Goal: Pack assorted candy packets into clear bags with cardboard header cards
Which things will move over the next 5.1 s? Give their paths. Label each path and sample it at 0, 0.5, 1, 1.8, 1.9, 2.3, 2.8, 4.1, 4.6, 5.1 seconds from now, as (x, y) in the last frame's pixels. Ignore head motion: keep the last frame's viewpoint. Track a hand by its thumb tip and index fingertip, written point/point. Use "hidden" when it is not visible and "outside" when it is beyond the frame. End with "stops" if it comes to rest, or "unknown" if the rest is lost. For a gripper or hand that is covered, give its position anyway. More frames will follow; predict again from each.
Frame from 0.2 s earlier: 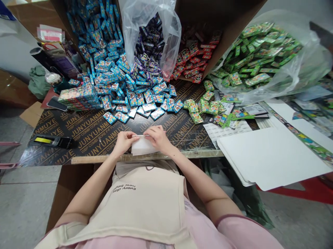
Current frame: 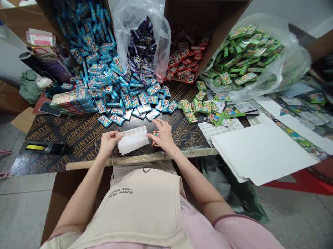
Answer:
white sticker sheet: (133, 140) (169, 137) (179, 136) stops
red candy packet: (156, 138) (183, 126) (178, 134) stops
stack of clear bags with printed cards: (219, 119) (219, 119) (219, 119) (195, 115) (184, 114) (155, 113) (149, 115) (145, 114) stops
left hand: (124, 136)/(122, 137) (162, 130)/(158, 132) (154, 131)/(153, 126) (147, 131)/(147, 126) (149, 129)/(148, 126) (149, 116)/(146, 120) (141, 115)/(137, 118) (131, 138)/(139, 133) (135, 142)/(139, 136) (132, 137)/(135, 137)
right hand: (146, 138)/(149, 124) (173, 131)/(184, 114) (189, 116)/(196, 106) (200, 108)/(207, 101) (193, 109)/(198, 104) (157, 117)/(158, 112) (150, 111)/(150, 103) (132, 137)/(139, 130) (134, 140)/(132, 134) (134, 129)/(134, 122)

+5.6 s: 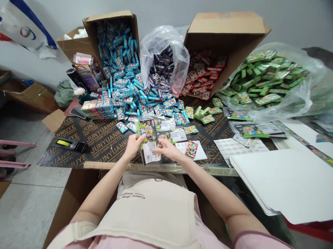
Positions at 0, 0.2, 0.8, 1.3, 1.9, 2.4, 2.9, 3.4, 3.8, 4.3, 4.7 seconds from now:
clear bag with printed card: (150, 141) (154, 139) (155, 147) (159, 148) (162, 149) (155, 148) (134, 148) (130, 149) (130, 149) (132, 149) (135, 148)
blue candy packet: hidden hidden hidden hidden hidden (133, 128) (133, 128) (137, 131) (144, 146) (157, 143) (156, 147)
left hand: (147, 137)/(145, 141) (154, 147)/(151, 145) (148, 134)/(152, 136) (156, 140)/(156, 138) (158, 143)/(158, 145) (147, 137)/(147, 138) (127, 148)/(123, 139) (134, 137)/(136, 136) (145, 137)/(144, 139) (142, 158)/(144, 139) (144, 156)/(144, 133)
right hand: (152, 151)/(151, 145) (157, 145)/(156, 139) (163, 130)/(160, 131) (164, 138)/(162, 137) (166, 140)/(165, 141) (162, 150)/(162, 136) (137, 136)/(138, 132) (136, 131)/(136, 128) (144, 156)/(143, 134) (156, 150)/(157, 135) (157, 155)/(155, 139)

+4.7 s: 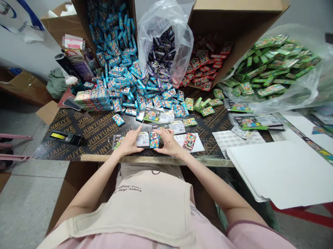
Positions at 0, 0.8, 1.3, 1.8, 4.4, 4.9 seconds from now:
clear bag with printed card: (132, 140) (138, 138) (135, 140) (133, 140) (139, 142) (138, 142)
purple candy packet: hidden hidden (166, 83) (154, 135) hidden hidden
handful of red candy packets: hidden hidden hidden hidden (182, 83) (174, 100)
left hand: (142, 148)/(141, 125) (145, 146)/(143, 122) (149, 144)/(147, 129) (152, 128)/(153, 131) (148, 150)/(155, 142) (168, 116)/(166, 106)
right hand: (156, 147)/(153, 131) (155, 133)/(153, 121) (164, 89)/(163, 83) (155, 141)/(154, 122) (181, 86)/(182, 79) (179, 104)/(182, 97)

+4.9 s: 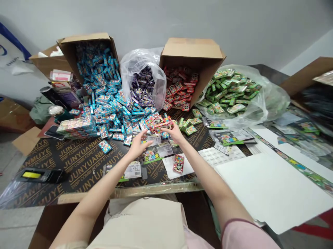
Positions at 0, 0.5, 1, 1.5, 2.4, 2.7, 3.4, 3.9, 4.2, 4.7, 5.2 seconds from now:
handful of red candy packets: (157, 124) (150, 130) (148, 135) stops
red candy packet: hidden hidden (151, 153) (146, 170) (141, 171) (141, 171) hidden hidden hidden hidden hidden
green candy packet: (176, 142) (176, 142) (176, 142) (176, 142) (182, 142) (168, 146) (147, 164) (145, 169) (145, 168) stops
left hand: (152, 141)/(149, 131) (149, 140)/(146, 142) (136, 184)/(138, 160) (134, 184)/(132, 157) (130, 181)/(144, 165) (131, 181)/(142, 167) (137, 173)/(135, 157) (126, 184)/(130, 158) (127, 185)/(127, 158) (126, 182)/(128, 157) (127, 185)/(132, 163)
right hand: (161, 129)/(163, 122) (149, 148)/(156, 125) (150, 167)/(152, 147) (145, 186)/(144, 158) (184, 147)/(183, 138) (172, 153)/(173, 143) (146, 175)/(144, 158) (146, 182)/(141, 160) (144, 180)/(145, 154) (140, 180)/(136, 160) (142, 189)/(135, 165)

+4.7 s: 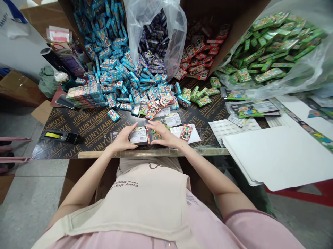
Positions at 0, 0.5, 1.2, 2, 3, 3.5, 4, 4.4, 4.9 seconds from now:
clear bag with printed card: (132, 136) (133, 140) (132, 139) (140, 126) (148, 134) stops
green candy packet: (155, 135) (156, 134) (157, 134) (147, 121) hidden hidden hidden hidden hidden
left hand: (136, 145)/(138, 124) (137, 147)/(142, 128) (136, 147)/(146, 130) (143, 135)/(138, 111) (144, 120)/(142, 121) (147, 124)/(143, 127) (144, 124)/(154, 123) (146, 123)/(148, 124) (148, 126)/(145, 128)
right hand: (150, 143)/(146, 126) (152, 150)/(145, 129) (159, 143)/(156, 125) (151, 131)/(155, 108) (156, 118)/(154, 119) (157, 121)/(151, 124) (172, 129)/(173, 130) (173, 125)/(178, 126) (147, 122)/(151, 122)

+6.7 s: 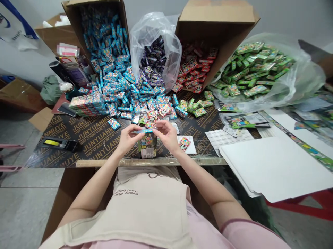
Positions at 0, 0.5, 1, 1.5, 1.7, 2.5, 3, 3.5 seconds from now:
clear bag with printed card: (148, 144) (150, 146) (150, 146) (147, 146) (147, 146) (91, 127) (89, 121) (92, 121)
clear bag with printed card: (171, 129) (171, 129) (171, 129) (171, 129) (171, 129) (161, 134) (159, 133) (148, 119)
left hand: (145, 134)/(142, 132) (144, 139)/(143, 140) (147, 138)/(150, 139) (144, 138)/(145, 139) (148, 137)/(144, 140) (99, 130)/(102, 125) (98, 127)/(97, 120) (108, 124)/(106, 118)
right hand: (151, 130)/(155, 124) (152, 134)/(155, 127) (162, 126)/(166, 127) (145, 135)/(148, 125) (146, 135)/(147, 126) (162, 138)/(161, 125) (160, 128)/(158, 127) (155, 110)/(158, 114)

